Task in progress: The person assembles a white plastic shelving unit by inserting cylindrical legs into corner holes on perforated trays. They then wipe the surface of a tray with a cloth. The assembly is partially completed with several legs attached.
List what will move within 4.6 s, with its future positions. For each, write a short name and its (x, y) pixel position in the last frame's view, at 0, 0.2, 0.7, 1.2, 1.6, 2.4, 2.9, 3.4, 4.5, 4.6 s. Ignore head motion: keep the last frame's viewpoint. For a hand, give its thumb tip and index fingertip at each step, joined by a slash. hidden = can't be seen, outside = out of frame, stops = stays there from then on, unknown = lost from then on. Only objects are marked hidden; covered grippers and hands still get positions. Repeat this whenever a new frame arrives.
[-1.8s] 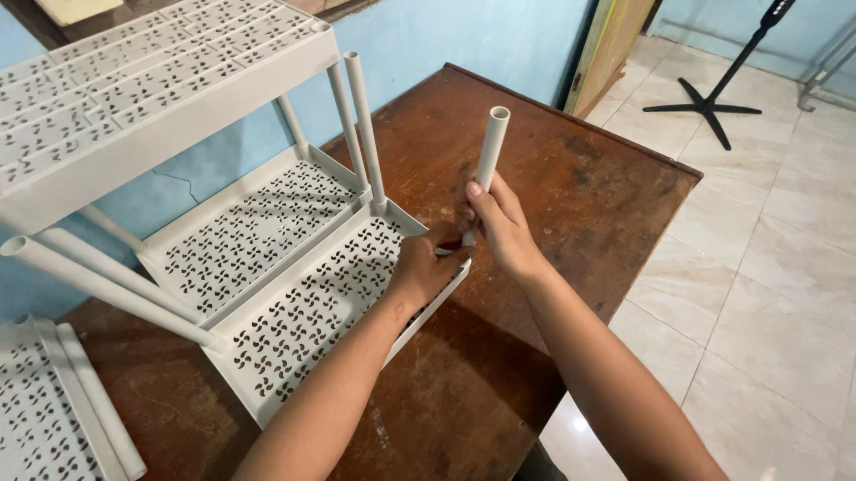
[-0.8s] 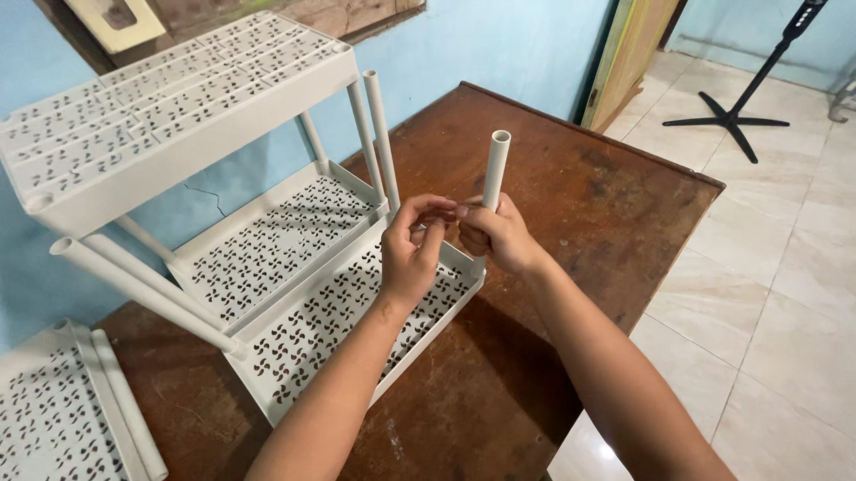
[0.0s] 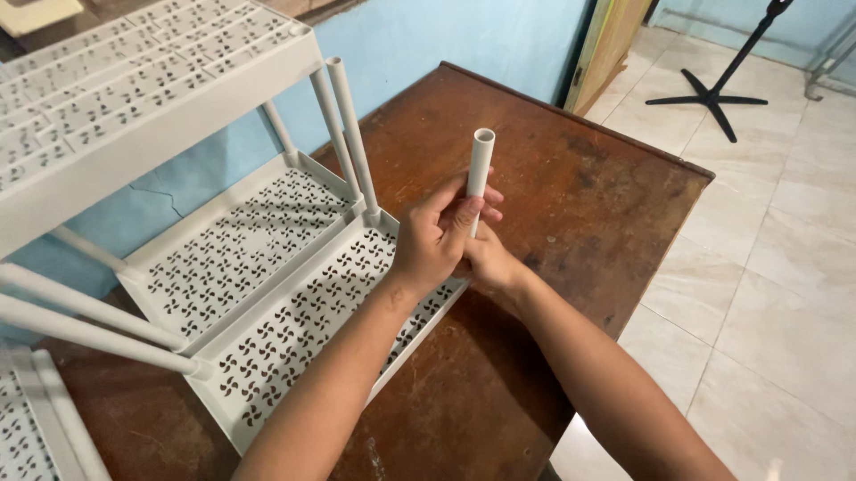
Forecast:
left hand: (480, 201)/(486, 169) (481, 206)/(487, 181) (484, 210)/(485, 184) (485, 219)/(479, 189) (485, 226)/(478, 196) (483, 232)/(473, 206) (470, 211)/(473, 171) (511, 163)/(504, 167) (464, 305)/(434, 218) (459, 302)/(446, 250)
right hand: (449, 231)/(438, 228) (447, 231)/(444, 238) (443, 235)/(448, 228) (445, 247)/(445, 257) (453, 241)/(444, 236) (451, 240)/(435, 237) (440, 234)/(439, 237) (439, 228)/(440, 229) (438, 209)/(449, 239) (441, 209)/(457, 239)

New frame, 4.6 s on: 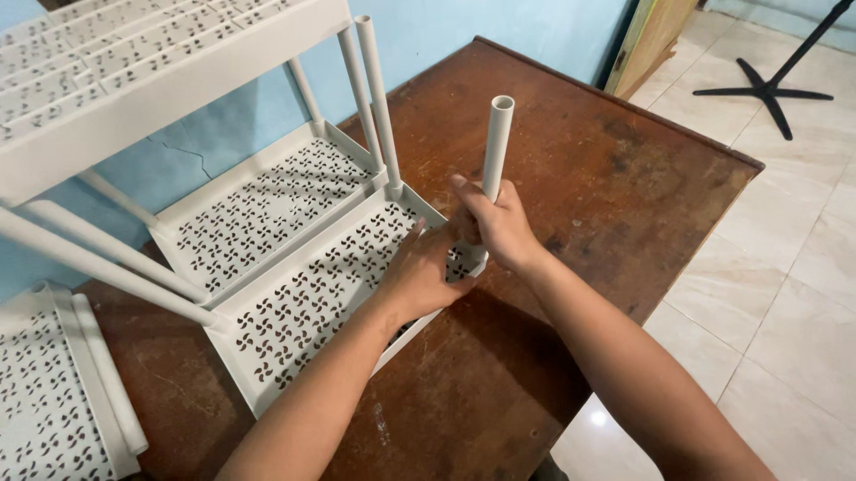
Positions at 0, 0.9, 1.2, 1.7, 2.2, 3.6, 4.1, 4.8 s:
white plastic tube leg: (491, 182) (489, 191) (490, 192) (490, 194) (488, 186) (483, 192) (481, 197) (482, 189)
left hand: (472, 279)/(463, 226) (473, 278)/(482, 229) (475, 276)/(479, 233) (475, 277)/(479, 243) (468, 283)/(464, 224) (520, 151)/(505, 188) (524, 167)/(494, 203) (519, 162)/(493, 204)
right hand: (461, 183)/(475, 215) (463, 153)/(486, 188) (463, 162)/(494, 187) (466, 124)/(498, 171) (458, 172)/(469, 198) (480, 276)/(473, 248) (482, 275)/(474, 256) (477, 270)/(468, 248)

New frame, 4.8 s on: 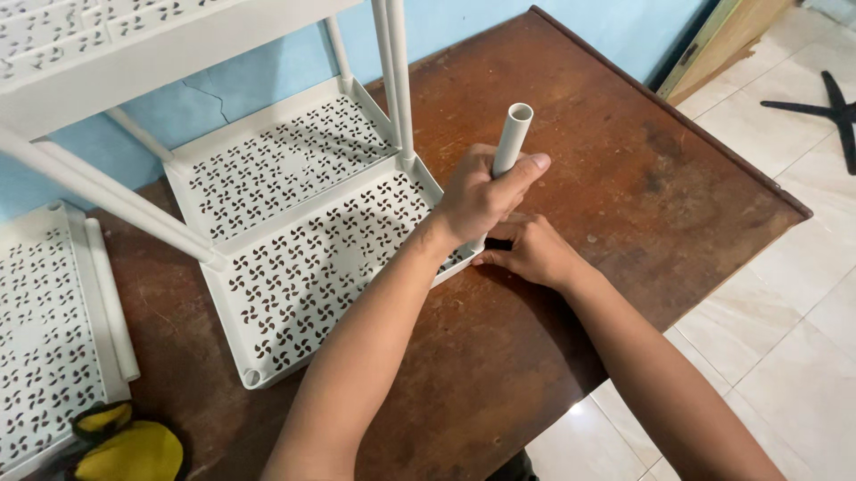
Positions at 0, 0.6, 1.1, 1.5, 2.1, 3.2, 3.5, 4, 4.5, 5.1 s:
white plastic tube leg: (498, 182) (487, 177) (503, 168) (525, 154) (538, 145) (518, 180) (408, 285) stops
white plastic tube leg: (112, 299) (112, 299) (112, 299) (112, 299) (112, 299) (112, 299) (112, 299) (112, 299) (100, 300) (122, 274)
white perforated tray with legs: (334, 267) (339, 264) (337, 266) (342, 263) (343, 267) (348, 260) (356, 260) stops
left hand: (540, 162)/(505, 202) (530, 161)/(513, 180) (535, 173)/(501, 204) (540, 126)/(514, 161) (547, 134)/(503, 168) (547, 180)/(535, 190) (403, 272)/(414, 242) (89, 394)/(98, 375) (44, 403)/(51, 391) (74, 393)/(47, 355)
right hand: (479, 262)/(474, 238) (471, 253)/(474, 222) (467, 265)/(479, 226) (470, 257)/(473, 232) (474, 257)/(472, 228) (483, 256)/(487, 232) (507, 252)/(506, 236) (242, 403)/(224, 375) (122, 375)/(134, 355) (187, 283)/(179, 288)

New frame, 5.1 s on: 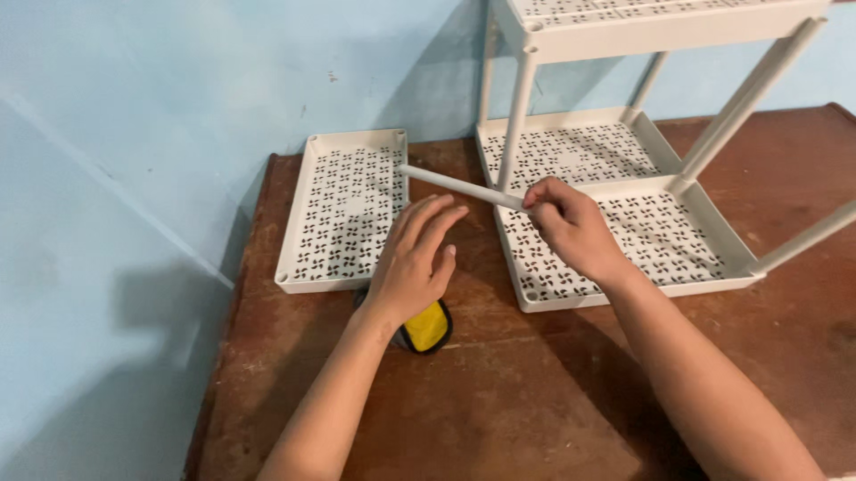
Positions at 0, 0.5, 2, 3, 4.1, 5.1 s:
white plastic tube leg: (471, 190) (586, 238) (564, 207) (570, 227) (546, 236) (555, 241)
white perforated tray with legs: (618, 243) (618, 243) (624, 247) (633, 254) (619, 245) (624, 248)
left hand: (451, 244)/(462, 210) (537, 262)/(518, 269) (558, 292)/(560, 251) (563, 308)/(558, 290) (587, 251)/(556, 272) (603, 219)/(569, 245)
right hand: (537, 206)/(526, 208) (664, 210)/(666, 212) (558, 246)/(551, 223) (551, 220)/(562, 244) (549, 315)/(553, 287) (548, 315)/(549, 283)

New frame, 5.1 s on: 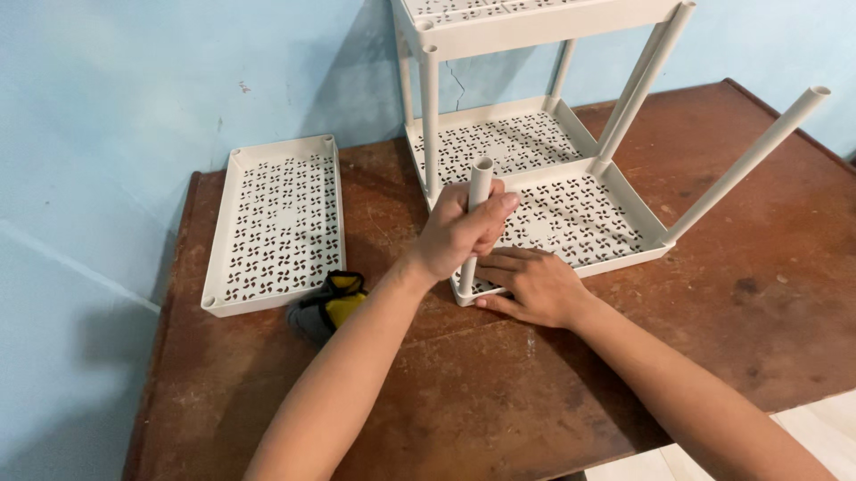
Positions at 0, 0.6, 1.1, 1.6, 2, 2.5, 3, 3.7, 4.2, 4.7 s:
white plastic tube leg: (473, 230) (470, 221) (468, 226) (473, 226) (470, 224) (468, 227) (470, 222) (476, 210) (472, 230) (509, 227)
white perforated tray with legs: (548, 227) (545, 223) (544, 227) (546, 226) (546, 227) (549, 225) (547, 224) (554, 221) (550, 230) (569, 229)
left hand: (507, 204)/(481, 232) (497, 256)/(466, 281) (490, 214)/(484, 232) (501, 226)/(468, 252) (496, 229)/(486, 234) (501, 198)/(472, 231) (500, 237)/(476, 269) (504, 213)/(503, 198) (511, 174)/(487, 222) (482, 204)/(504, 174)
right hand: (479, 303)/(479, 271) (478, 305)/(488, 279) (478, 302)/(480, 271) (478, 305)/(478, 269) (477, 301)/(479, 269) (480, 306)/(477, 268) (481, 301)/(486, 277) (476, 291)/(474, 257) (450, 259)/(442, 254) (474, 245)/(479, 263)

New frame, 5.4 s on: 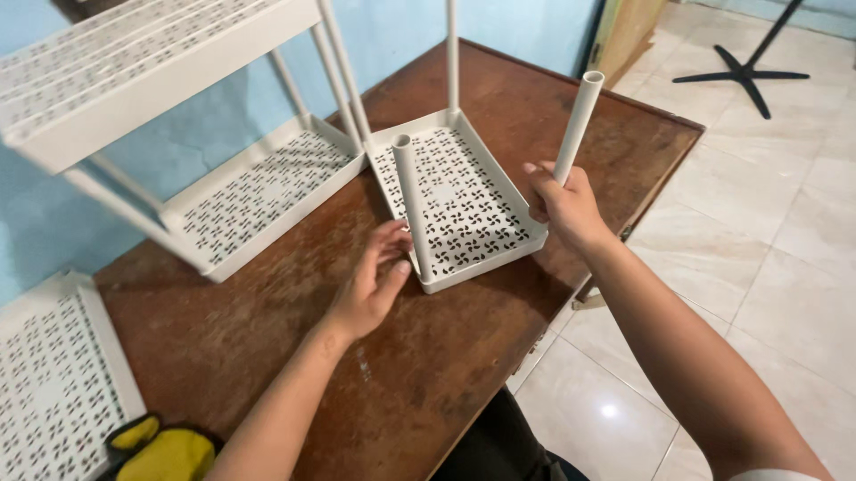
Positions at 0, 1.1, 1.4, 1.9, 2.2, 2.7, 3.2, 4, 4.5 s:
white plastic tube leg: (452, 51) (452, 51) (452, 51) (452, 51) (452, 51) (452, 51) (452, 51) (428, 142) (426, 135)
white plastic tube leg: (566, 155) (619, 64) (607, 35) stops
white perforated tray with legs: (455, 200) (476, 162) (481, 168) (491, 179) (494, 169) (490, 168) (497, 147) (484, 148) (483, 143)
left hand: (408, 263)/(405, 224) (597, 199)/(557, 222) (559, 235)/(568, 191) (436, 197)/(431, 195) (393, 145)/(401, 155) (395, 152)/(405, 173) (503, 187)/(498, 146) (450, 150)/(446, 190) (450, 147)/(441, 178)
right hand: (528, 168)/(538, 191) (582, 96)/(584, 109) (585, 192)/(585, 172) (623, 147)/(622, 168) (623, 132)/(625, 161) (621, 120)/(625, 140) (486, 206)/(491, 175) (545, 152)/(558, 172) (552, 146)/(562, 169)

